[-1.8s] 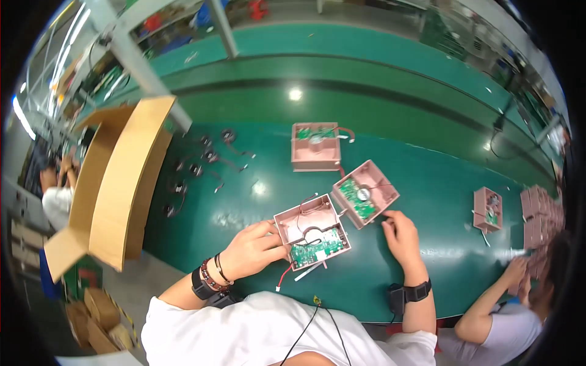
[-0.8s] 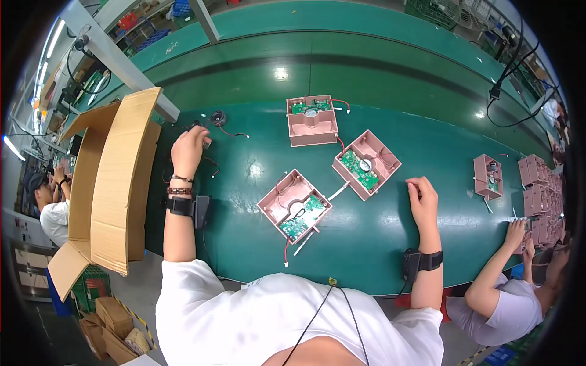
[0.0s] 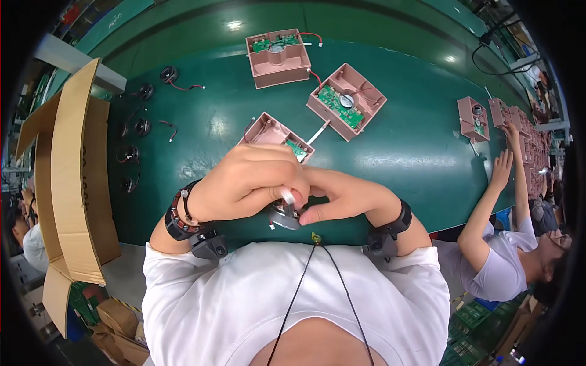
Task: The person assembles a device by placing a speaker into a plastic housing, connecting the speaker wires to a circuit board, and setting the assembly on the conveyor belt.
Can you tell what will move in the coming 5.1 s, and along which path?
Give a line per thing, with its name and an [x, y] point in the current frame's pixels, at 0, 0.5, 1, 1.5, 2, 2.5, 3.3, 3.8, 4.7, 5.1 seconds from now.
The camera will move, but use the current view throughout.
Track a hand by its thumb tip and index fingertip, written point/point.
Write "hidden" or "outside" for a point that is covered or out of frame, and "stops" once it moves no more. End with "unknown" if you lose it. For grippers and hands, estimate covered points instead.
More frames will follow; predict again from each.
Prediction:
pink plastic housing with circuit board: [277, 146] [272, 158] [281, 156] [303, 160] [297, 180] [281, 155] [288, 153] [286, 152] [288, 155] [290, 156]
round black speaker with wires: [286, 214] [347, 146] [365, 142] [375, 143] [375, 133] [346, 138] [333, 138] [336, 139] [300, 134] [303, 133]
left hand: [285, 194]/[296, 194] [253, 148]/[248, 127] [250, 161]/[243, 149] [295, 147]/[315, 142] [303, 172]/[311, 154] [263, 147]/[252, 125] [294, 163]/[297, 137] [275, 147]/[278, 139] [274, 160]/[268, 145] [272, 157]/[269, 145]
right hand: [299, 227]/[278, 203] [374, 137]/[337, 127] [393, 131]/[369, 116] [397, 125]/[369, 122] [389, 129]/[356, 111] [355, 138]/[337, 120] [335, 150]/[324, 124] [332, 155]/[328, 126] [299, 154]/[311, 122] [305, 154]/[306, 124]

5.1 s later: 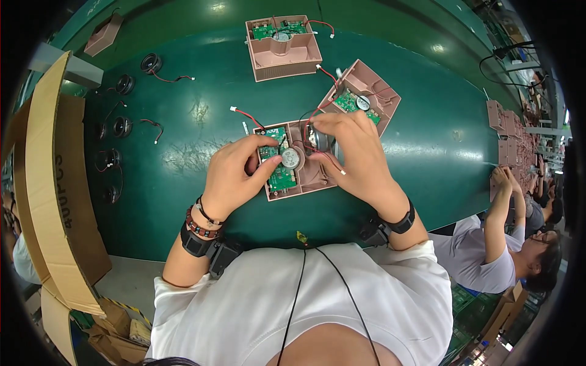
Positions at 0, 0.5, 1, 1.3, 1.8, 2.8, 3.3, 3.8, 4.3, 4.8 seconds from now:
round black speaker with wires: [317, 139] [309, 142] [309, 139] [304, 138] [315, 142] [286, 153] [289, 163] [275, 166] [289, 181] [281, 171]
left hand: [275, 159]/[271, 145] [276, 158]/[271, 147] [275, 159]/[268, 143] [275, 154]/[264, 138] [294, 161]/[293, 130] [290, 170]/[288, 127] [288, 168]/[294, 134] [253, 154]/[282, 139] [269, 179]/[296, 159] [266, 175]/[277, 146]
right hand: [313, 158]/[318, 128] [315, 150]/[313, 132] [317, 154]/[313, 129] [313, 156]/[307, 136] [319, 160]/[330, 131] [310, 159]/[309, 146] [342, 117]/[323, 117] [368, 101]/[350, 91] [357, 125]/[343, 108] [363, 166]/[360, 143]

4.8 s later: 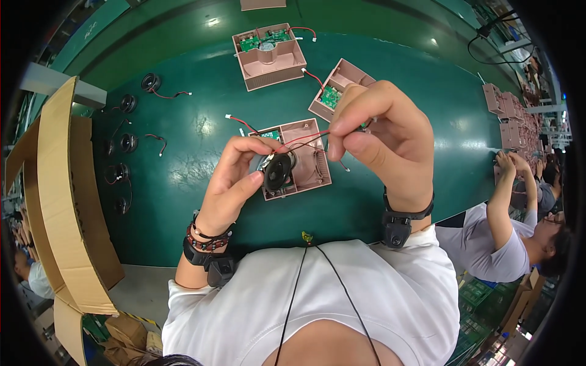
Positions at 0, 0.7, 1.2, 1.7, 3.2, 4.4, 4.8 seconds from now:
round black speaker with wires: [274, 170] [247, 159] [187, 128] [192, 133] [298, 232] [316, 205] [340, 231]
pink plastic housing with circuit board: [263, 3] [263, 3] outside [348, 34] [354, 52] stops
left hand: [259, 174]/[269, 148] [220, 174]/[231, 117] [163, 132]/[184, 105] [163, 140]/[189, 111] [285, 247]/[309, 214] [308, 233]/[312, 151] [323, 236]/[336, 172]
right hand: [339, 153]/[332, 131] [273, 162]/[242, 109] [314, 8]/outside [353, 52]/[351, 40] [311, 246]/[306, 232] [314, 210]/[313, 163] [325, 242]/[337, 210]

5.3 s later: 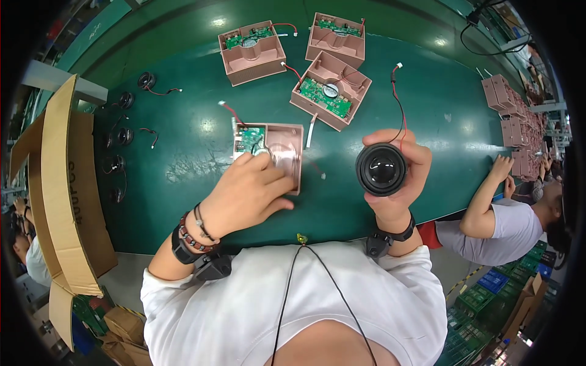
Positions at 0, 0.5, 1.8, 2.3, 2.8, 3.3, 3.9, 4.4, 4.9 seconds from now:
pink plastic housing with circuit board: [268, 158] [225, 142] [287, 189] stops
round black speaker with wires: [382, 169] [375, 140] [275, 183] [275, 184] [277, 183] [273, 180] stops
left hand: [279, 205]/[284, 186] [198, 157]/[194, 132] [276, 217]/[244, 156] [275, 218]/[245, 159] [273, 218]/[265, 187] [269, 209]/[266, 187] [268, 158]/[259, 141] [286, 141]/[279, 138] [287, 155]/[282, 152]
right hand: [345, 202]/[392, 142] [364, 175]/[380, 106] [279, 202]/[279, 170] [279, 203]/[279, 172] [283, 203]/[279, 176] [282, 173]/[275, 148] [270, 127]/[265, 114] [306, 131]/[298, 120] [303, 149]/[298, 144]

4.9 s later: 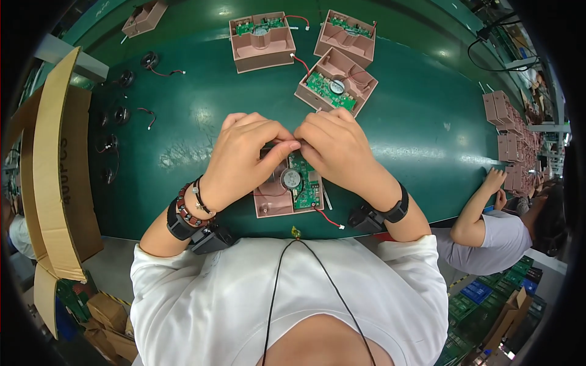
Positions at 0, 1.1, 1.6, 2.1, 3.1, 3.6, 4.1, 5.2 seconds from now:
left hand: [288, 147]/[283, 143] [272, 165]/[269, 143] [276, 166]/[274, 148] [275, 166]/[269, 161] [276, 168]/[272, 144] [278, 169]/[274, 144] [239, 110]/[237, 90] [266, 163]/[264, 159]
right hand: [303, 142]/[300, 137] [301, 165]/[300, 157] [303, 163]/[301, 156] [303, 165]/[302, 158] [301, 162]/[306, 157] [303, 156]/[304, 152] [290, 218]/[279, 206] [294, 168]/[296, 159]

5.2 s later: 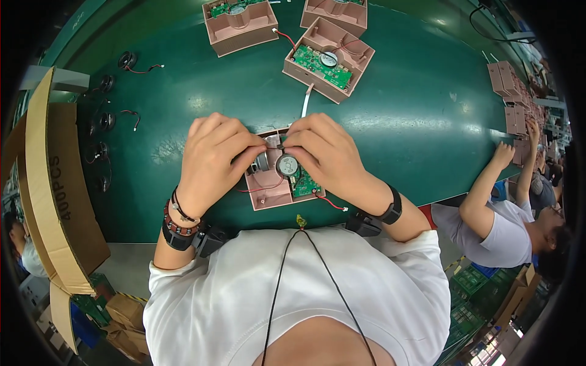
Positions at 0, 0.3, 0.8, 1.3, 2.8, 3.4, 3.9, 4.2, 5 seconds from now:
pink plastic housing with circuit board: [283, 167] [283, 167] [286, 157] [453, 106] [499, 134] hidden hidden hidden hidden
pink plastic housing with circuit board: outside outside outside outside [428, 4] [447, 7] [442, 14] outside [264, 158]
round black speaker with wires: [97, 151] [97, 151] [97, 151] [97, 151] [97, 151] hidden hidden hidden [204, 157]
left hand: [259, 149]/[257, 145] [258, 144]/[253, 141] [298, 95]/[299, 74] [274, 94]/[276, 78] [152, 78]/[144, 72] [113, 143]/[102, 140] [109, 141]/[100, 138] [103, 130]/[92, 130] [237, 171]/[187, 150]
right hand: [291, 151]/[291, 143] [292, 149]/[289, 142] [269, 209]/[256, 191] [429, 97]/[426, 85] [403, 21]/[409, 16] [406, 11]/outside [439, 23]/[446, 16] [429, 25]/[435, 14] [291, 184]/[278, 164]

